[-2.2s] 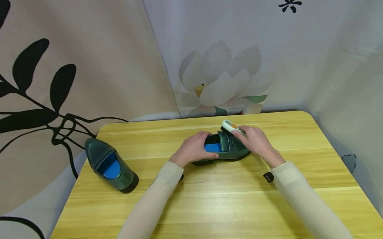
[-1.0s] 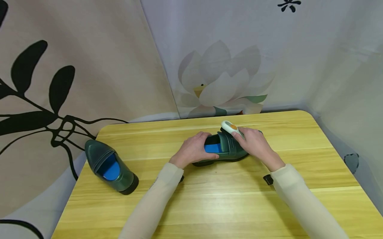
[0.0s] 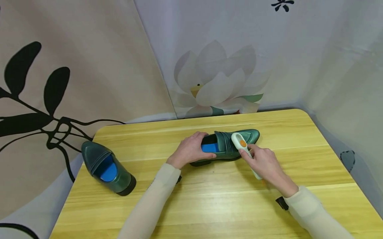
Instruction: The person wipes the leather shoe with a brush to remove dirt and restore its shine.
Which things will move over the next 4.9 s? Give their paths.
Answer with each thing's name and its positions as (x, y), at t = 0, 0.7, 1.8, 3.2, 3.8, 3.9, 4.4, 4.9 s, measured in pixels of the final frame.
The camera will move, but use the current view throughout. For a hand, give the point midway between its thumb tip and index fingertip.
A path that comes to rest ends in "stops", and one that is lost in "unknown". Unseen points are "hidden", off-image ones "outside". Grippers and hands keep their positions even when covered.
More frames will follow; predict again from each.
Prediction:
green leather loafer: (223, 145) (224, 146) (224, 145) (226, 136) stops
white and orange shoe brush: (245, 148) (245, 142) (250, 135) (271, 128) (256, 124) (247, 125) (267, 124) (260, 122)
right hand: (241, 147) (245, 143) (250, 141) (268, 135) (253, 129) (245, 130) (263, 133) (258, 130)

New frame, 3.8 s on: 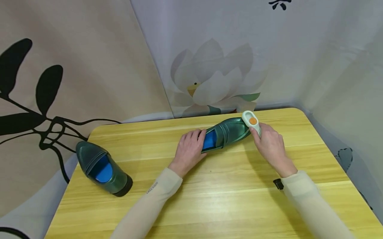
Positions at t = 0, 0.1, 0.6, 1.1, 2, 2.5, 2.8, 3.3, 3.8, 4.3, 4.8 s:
white and orange shoe brush: (254, 123) (245, 124) (264, 123) (257, 121) (263, 121) (257, 120) (239, 126) (239, 125) (271, 125) (272, 131) (261, 119)
right hand: (250, 129) (242, 129) (261, 133) (255, 129) (259, 127) (253, 126) (238, 131) (238, 130) (267, 134) (269, 137) (261, 128)

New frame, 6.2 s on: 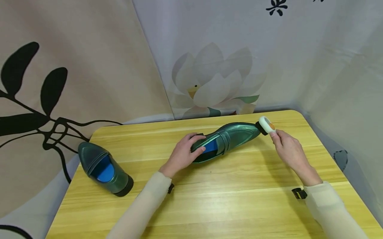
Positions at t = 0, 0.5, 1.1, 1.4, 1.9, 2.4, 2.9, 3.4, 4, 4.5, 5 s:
green leather loafer: (224, 140) (224, 141) (226, 144) (225, 142) (227, 131) (228, 137) (227, 139) (226, 141) (223, 137) (222, 138) (221, 140)
white and orange shoe brush: (270, 128) (271, 130) (277, 127) (277, 126) (278, 126) (273, 127) (276, 126) (242, 130) (274, 133) (263, 125) (243, 126)
left hand: (201, 142) (198, 143) (200, 150) (201, 148) (206, 138) (207, 142) (201, 146) (204, 145) (196, 140) (194, 142) (194, 144)
right hand: (269, 137) (270, 140) (274, 136) (275, 136) (276, 135) (270, 131) (272, 132) (244, 132) (271, 135) (262, 129) (243, 128)

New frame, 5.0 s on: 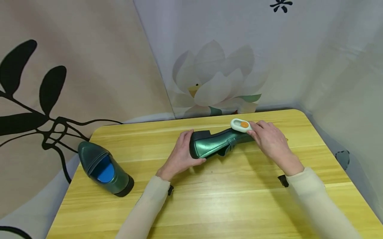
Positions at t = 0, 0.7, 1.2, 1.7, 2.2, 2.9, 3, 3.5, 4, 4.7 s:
green leather loafer: (223, 140) (221, 141) (222, 140) (223, 140) (223, 140) (223, 140) (223, 143) (222, 144) (221, 148) (220, 145)
white and orange shoe brush: (245, 126) (260, 129) (258, 126) (267, 128) (244, 126) (237, 129) (229, 134) (229, 136) (223, 139) (222, 134)
right hand: (245, 128) (260, 131) (258, 129) (265, 130) (243, 129) (236, 132) (229, 136) (226, 139) (222, 141) (220, 136)

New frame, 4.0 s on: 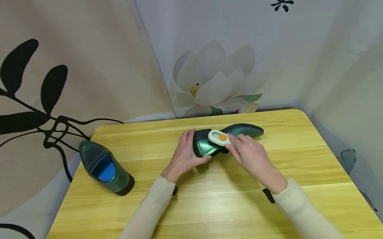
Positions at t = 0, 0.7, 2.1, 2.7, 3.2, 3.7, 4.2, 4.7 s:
green leather loafer: (221, 147) (220, 144) (221, 144) (224, 142) (224, 141) stops
white and orange shoe brush: (223, 139) (223, 134) (222, 133) (231, 130) (246, 127) (268, 129) (274, 131) (276, 130)
right hand: (222, 141) (221, 136) (222, 135) (233, 131) (248, 128) (265, 130) (272, 133) (274, 135)

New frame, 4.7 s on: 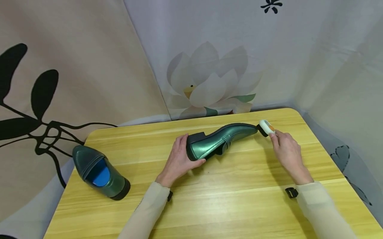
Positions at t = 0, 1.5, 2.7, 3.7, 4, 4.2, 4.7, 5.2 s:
white and orange shoe brush: (269, 129) (234, 132) (209, 139) (245, 125) (245, 125) (259, 126) (267, 128) (267, 126)
right hand: (268, 135) (234, 135) (209, 141) (242, 128) (244, 128) (257, 128) (264, 130) (265, 130)

